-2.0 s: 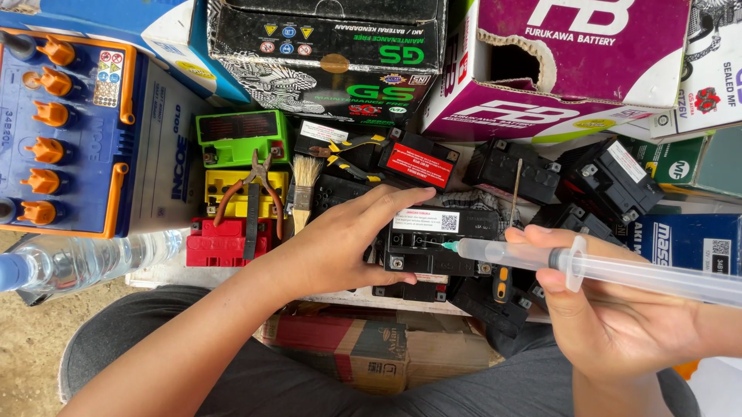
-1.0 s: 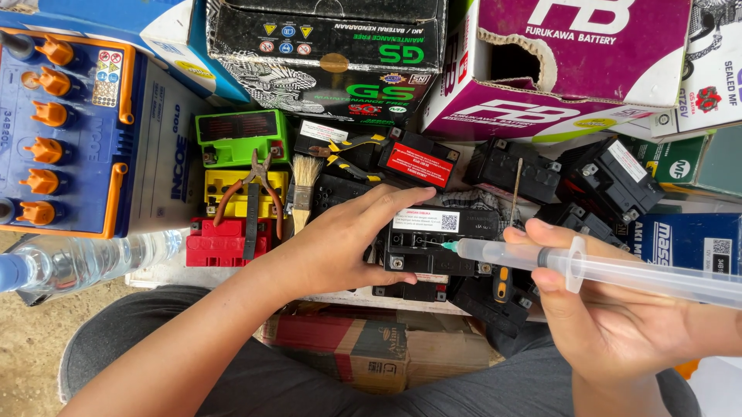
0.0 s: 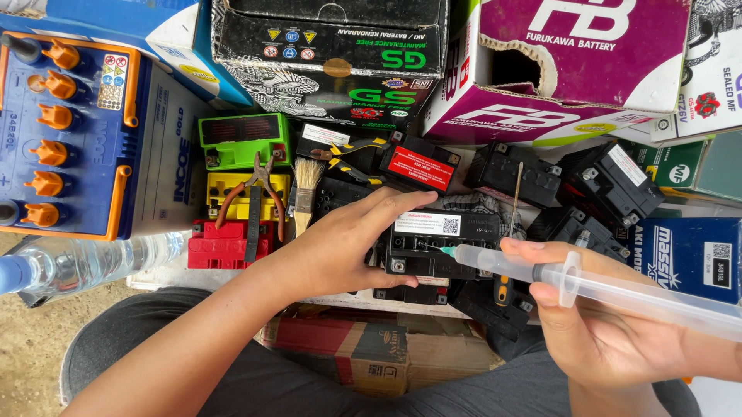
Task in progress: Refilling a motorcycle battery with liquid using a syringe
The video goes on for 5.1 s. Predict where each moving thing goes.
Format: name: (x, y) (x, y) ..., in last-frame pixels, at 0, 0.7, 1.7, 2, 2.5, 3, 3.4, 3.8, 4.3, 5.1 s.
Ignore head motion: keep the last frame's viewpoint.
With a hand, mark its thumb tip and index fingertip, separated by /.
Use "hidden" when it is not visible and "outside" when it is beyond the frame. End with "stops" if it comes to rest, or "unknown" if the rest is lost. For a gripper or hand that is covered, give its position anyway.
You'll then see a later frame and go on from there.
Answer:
large clear plastic syringe with green needle hub: (569, 279) (566, 279) (564, 279) (563, 278) (559, 271) (557, 278) (556, 276) (556, 275) (556, 274) (552, 270)
right hand: (514, 269)/(495, 263) (515, 265)/(496, 261) (519, 263)/(495, 257) (522, 264)/(496, 258) (543, 262)/(574, 278) (533, 294)/(518, 242) (556, 269)/(674, 355) (555, 265)/(660, 335) (556, 268)/(663, 320) (548, 270)/(654, 282)

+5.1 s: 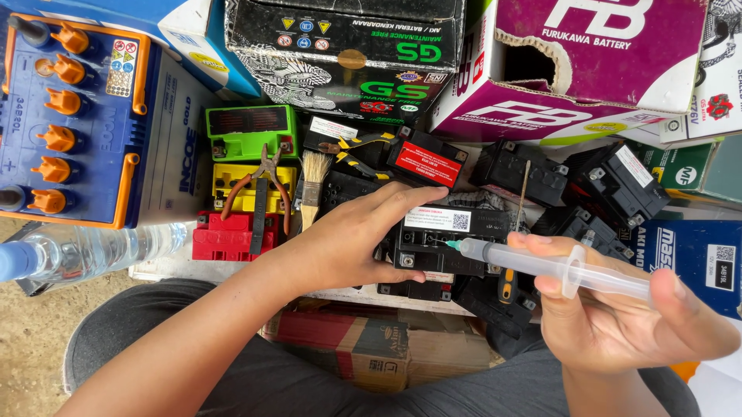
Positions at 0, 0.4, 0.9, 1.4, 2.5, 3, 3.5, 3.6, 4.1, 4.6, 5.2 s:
large clear plastic syringe with green needle hub: (562, 269) (553, 267) (567, 240) (525, 242) (512, 160) (502, 167) (506, 164) (509, 164) (521, 159) (548, 171) (529, 185)
right hand: (558, 269)/(668, 283) (556, 273)/(631, 281) (572, 251)/(644, 211) (503, 247)/(588, 219) (564, 126)/(514, 123) (545, 133)/(491, 148) (561, 127)/(492, 157) (562, 128)/(493, 161) (584, 125)/(499, 167) (630, 139)/(524, 177) (606, 161)/(509, 188)

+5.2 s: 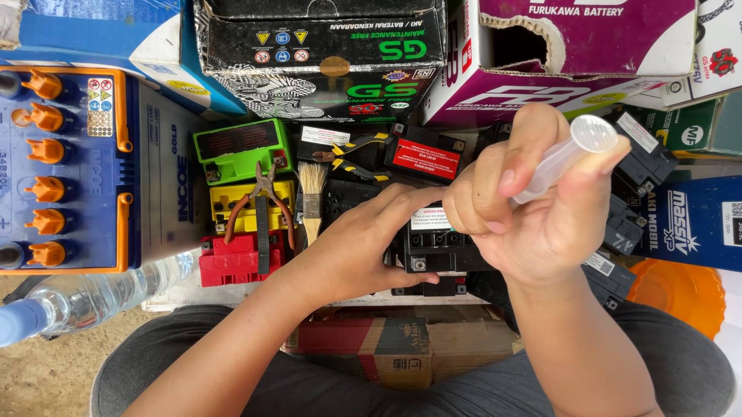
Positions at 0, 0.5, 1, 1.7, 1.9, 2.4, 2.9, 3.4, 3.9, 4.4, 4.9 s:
large clear plastic syringe with green needle hub: (536, 183) (583, 225) (569, 238) (569, 256) (660, 289) outside outside outside (721, 333) (696, 310) (689, 306)
left hand: (437, 282)/(446, 195) (437, 283)/(447, 194) (438, 284)/(449, 194) (439, 282)/(450, 192) (437, 282)/(450, 190) (476, 327)/(497, 239) outside (738, 391)/(705, 349) (679, 345)/(664, 320) (680, 329)/(663, 314) (686, 321)/(677, 310)
right hand: (617, 151)/(515, 187) (715, 220)/(556, 249) (628, 227)/(555, 244) (620, 279)/(550, 250) (692, 334)/(659, 285) outside outside (686, 331)/outside (655, 314)/(717, 305) (651, 316)/(690, 298) (660, 313)/(675, 303)

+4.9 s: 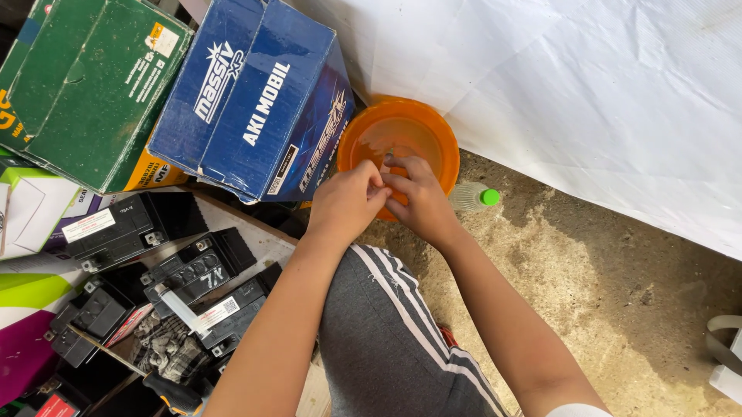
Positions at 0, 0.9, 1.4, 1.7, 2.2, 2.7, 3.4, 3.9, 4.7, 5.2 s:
large clear plastic syringe with green needle hub: (384, 171) (373, 171) (369, 172) (368, 173) (365, 176) (361, 179) stops
left hand: (385, 195)/(377, 190) (365, 192)/(362, 180) (364, 196)/(359, 183) (361, 200)/(356, 187) (357, 209)/(351, 194) (348, 213)/(341, 199) (345, 217)/(337, 203) stops
right hand: (386, 194)/(379, 178) (375, 198)/(366, 180) (372, 193)/(365, 174) (368, 191)/(364, 172) (366, 190)/(363, 172) stops

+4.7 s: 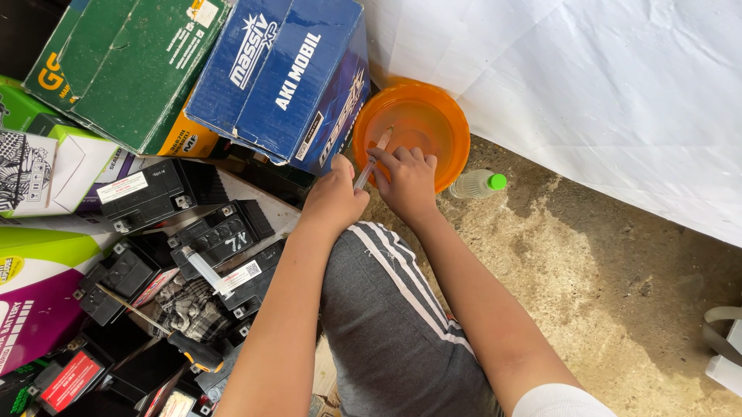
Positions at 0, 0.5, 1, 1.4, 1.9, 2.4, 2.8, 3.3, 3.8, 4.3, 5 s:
large clear plastic syringe with green needle hub: (373, 159) (373, 159) (373, 159) (373, 158) (373, 158) (374, 158) (355, 179) outside outside outside outside
left hand: (359, 194)/(352, 180) (359, 194)/(352, 180) (359, 194)/(351, 181) (359, 194)/(351, 180) (359, 194)/(351, 181) (357, 191)/(345, 178) (325, 241)/(303, 207) outside outside outside outside
right hand: (375, 167)/(374, 154) (375, 167)/(375, 155) (374, 167)/(375, 155) (374, 167)/(375, 154) (374, 168)/(374, 154) (378, 167)/(374, 152) (355, 186)/(347, 167) outside outside outside outside

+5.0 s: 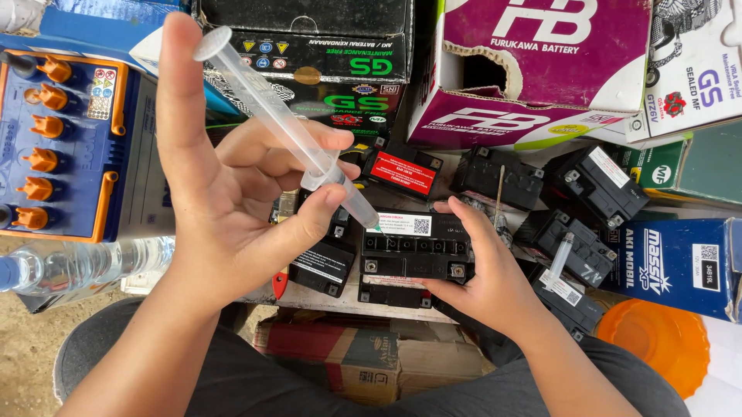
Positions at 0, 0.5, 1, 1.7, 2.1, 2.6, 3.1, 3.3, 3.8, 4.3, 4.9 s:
large clear plastic syringe with green needle hub: (315, 166) (335, 184) (344, 208) (349, 212) (349, 211) (347, 210) (346, 217) stops
left hand: (340, 191)/(167, 55) (353, 217)/(233, 95) (361, 239)/(257, 127) (366, 239)/(262, 139) (368, 236)/(276, 152) (370, 238)/(275, 146) (368, 240)/(268, 167) (363, 240)/(258, 178) (363, 242)/(260, 176) (365, 247)/(264, 164) (363, 249)/(264, 164)

